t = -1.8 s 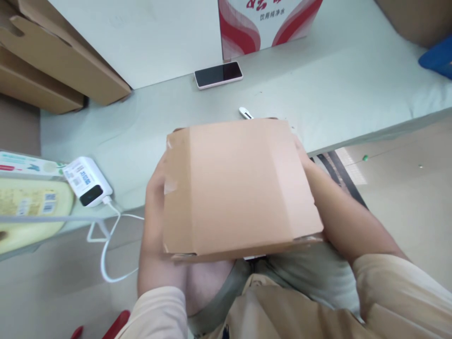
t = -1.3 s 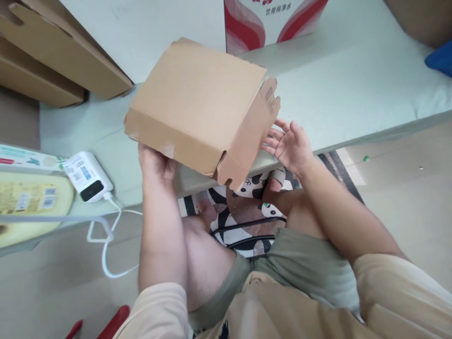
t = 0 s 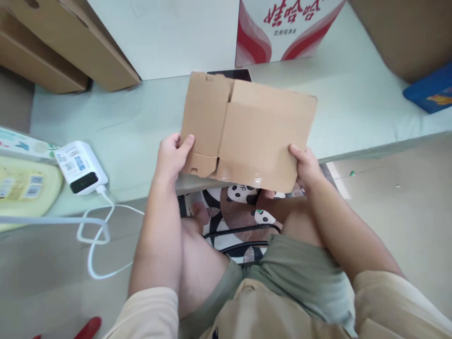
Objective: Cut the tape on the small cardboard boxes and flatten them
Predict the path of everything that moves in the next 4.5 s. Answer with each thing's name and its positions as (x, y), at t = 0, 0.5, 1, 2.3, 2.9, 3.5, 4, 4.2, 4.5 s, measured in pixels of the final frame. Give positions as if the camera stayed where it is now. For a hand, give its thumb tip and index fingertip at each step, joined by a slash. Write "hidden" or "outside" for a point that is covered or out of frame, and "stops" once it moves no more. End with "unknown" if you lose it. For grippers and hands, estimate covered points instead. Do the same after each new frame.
small brown cardboard box: (247, 132) (446, 53) (337, 34) stops
small brown cardboard box: (85, 45) (85, 45) (85, 45) (38, 41) (194, 133) (248, 110) (253, 110) stops
white utility knife: (258, 124) (258, 124) (258, 124) outside (270, 154) (311, 121) (320, 128) stops
left hand: (194, 135)/(189, 139) (194, 134)/(195, 138) (196, 139)/(197, 142) (151, 137)/(156, 143) (120, 145)/(159, 118) (205, 124)/(211, 122) (207, 126)/(207, 115) stops
right hand: (288, 144)/(283, 145) (431, 101)/(443, 102) (312, 117)/(313, 125) (79, 40)/(67, 25) (270, 134)/(272, 131) (290, 126)/(294, 132) unknown

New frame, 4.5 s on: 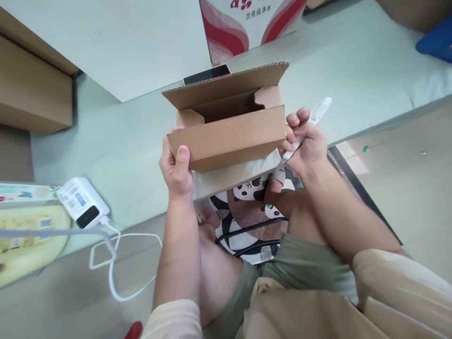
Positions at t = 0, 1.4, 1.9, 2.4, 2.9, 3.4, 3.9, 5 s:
small brown cardboard box: (227, 122) (237, 125) (242, 136) (227, 125) (217, 114) (217, 110) (227, 121) (224, 143)
white utility knife: (307, 129) (308, 112) (310, 121) (304, 124) (262, 152) (273, 159) (261, 177) (339, 156)
left hand: (184, 149)/(183, 132) (197, 157)/(197, 139) (199, 159)/(188, 123) (167, 146)/(175, 134) (178, 143)/(194, 142) (177, 142)/(197, 144) (202, 151)/(197, 143) (228, 181)/(234, 149)
right hand: (290, 128)/(305, 123) (289, 131)/(297, 95) (289, 138)/(290, 114) (281, 131)/(277, 113) (251, 162)/(251, 120) (255, 167)/(243, 145) (245, 181)/(229, 164) (341, 144)/(315, 141)

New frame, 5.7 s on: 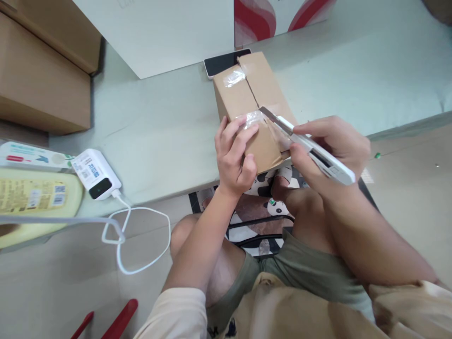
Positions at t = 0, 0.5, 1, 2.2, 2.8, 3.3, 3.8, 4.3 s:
small brown cardboard box: (254, 108) (251, 108) (254, 111) (221, 106) (224, 103) (240, 113) (231, 134) (210, 128)
white utility knife: (311, 149) (286, 150) (347, 166) (287, 122) (289, 117) (316, 113) (325, 114) (303, 120)
left hand: (251, 158)/(258, 128) (251, 158)/(257, 130) (245, 158)/(254, 130) (191, 136)/(182, 135) (190, 131)/(182, 133) (198, 136)/(192, 132) (190, 132)/(191, 139) (150, 121)/(172, 124)
right hand: (292, 147)/(290, 138) (276, 149)/(268, 143) (350, 154)/(318, 156) (267, 134)/(280, 118) (263, 129)/(282, 117) (305, 111)/(307, 110) (307, 114)/(313, 113) (285, 121)/(298, 118)

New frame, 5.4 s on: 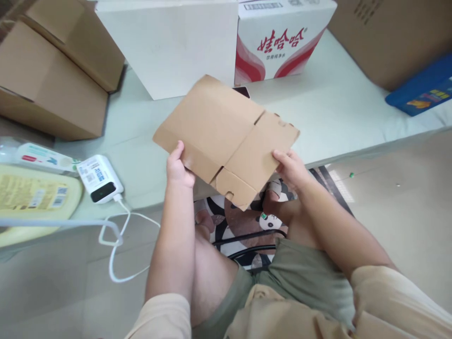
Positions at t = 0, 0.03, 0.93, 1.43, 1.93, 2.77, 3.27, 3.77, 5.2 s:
small brown cardboard box: (226, 139) (230, 141) (328, 57) stops
small brown cardboard box: (51, 89) (51, 89) (51, 89) (51, 89) (51, 89) (141, 108) (252, 152) (239, 151) (245, 153)
white utility knife: hidden hidden (265, 147) (260, 150) (124, 117) (121, 110) (272, 143) (297, 140) hidden

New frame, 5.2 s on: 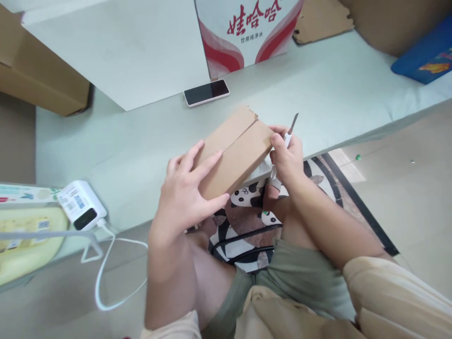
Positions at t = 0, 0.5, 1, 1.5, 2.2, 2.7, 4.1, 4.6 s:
small brown cardboard box: (230, 158) (190, 151) (213, 155) (214, 154) (199, 136) (220, 137) (224, 137) (224, 136)
white utility knife: hidden (286, 151) (284, 152) (284, 152) (275, 152) (265, 161) (278, 194) (267, 203)
left hand: (224, 194)/(218, 153) (163, 176)/(166, 155) (179, 170)/(185, 152) (181, 169)/(186, 152) (162, 158)/(175, 151) (198, 164)/(192, 149) (222, 177)/(224, 155) (219, 180)/(224, 154)

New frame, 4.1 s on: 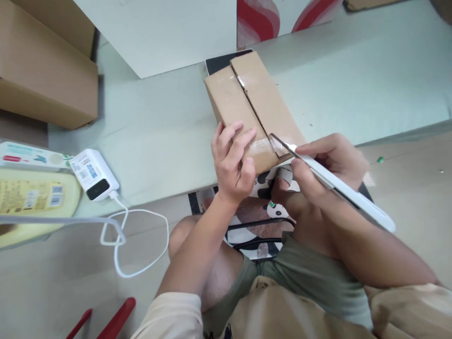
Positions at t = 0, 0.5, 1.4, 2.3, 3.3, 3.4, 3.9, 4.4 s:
small brown cardboard box: (253, 113) (254, 112) (251, 112) (229, 110) (241, 103) (240, 103) (251, 115) (233, 136)
white utility knife: (332, 182) (311, 191) (369, 190) (282, 115) hidden hidden hidden hidden
left hand: (254, 157)/(256, 133) (251, 160)/(254, 132) (233, 162)/(244, 135) (182, 135)/(182, 127) (204, 137)/(180, 122) (203, 137)/(178, 123) (191, 134)/(180, 129) unknown
right hand: (291, 162)/(294, 162) (284, 161)/(283, 167) (329, 170)/(325, 168) (265, 148)/(262, 128) (262, 143)/(270, 129) (265, 140)/(271, 128) (318, 111)/(307, 135) (317, 111)/(306, 130)

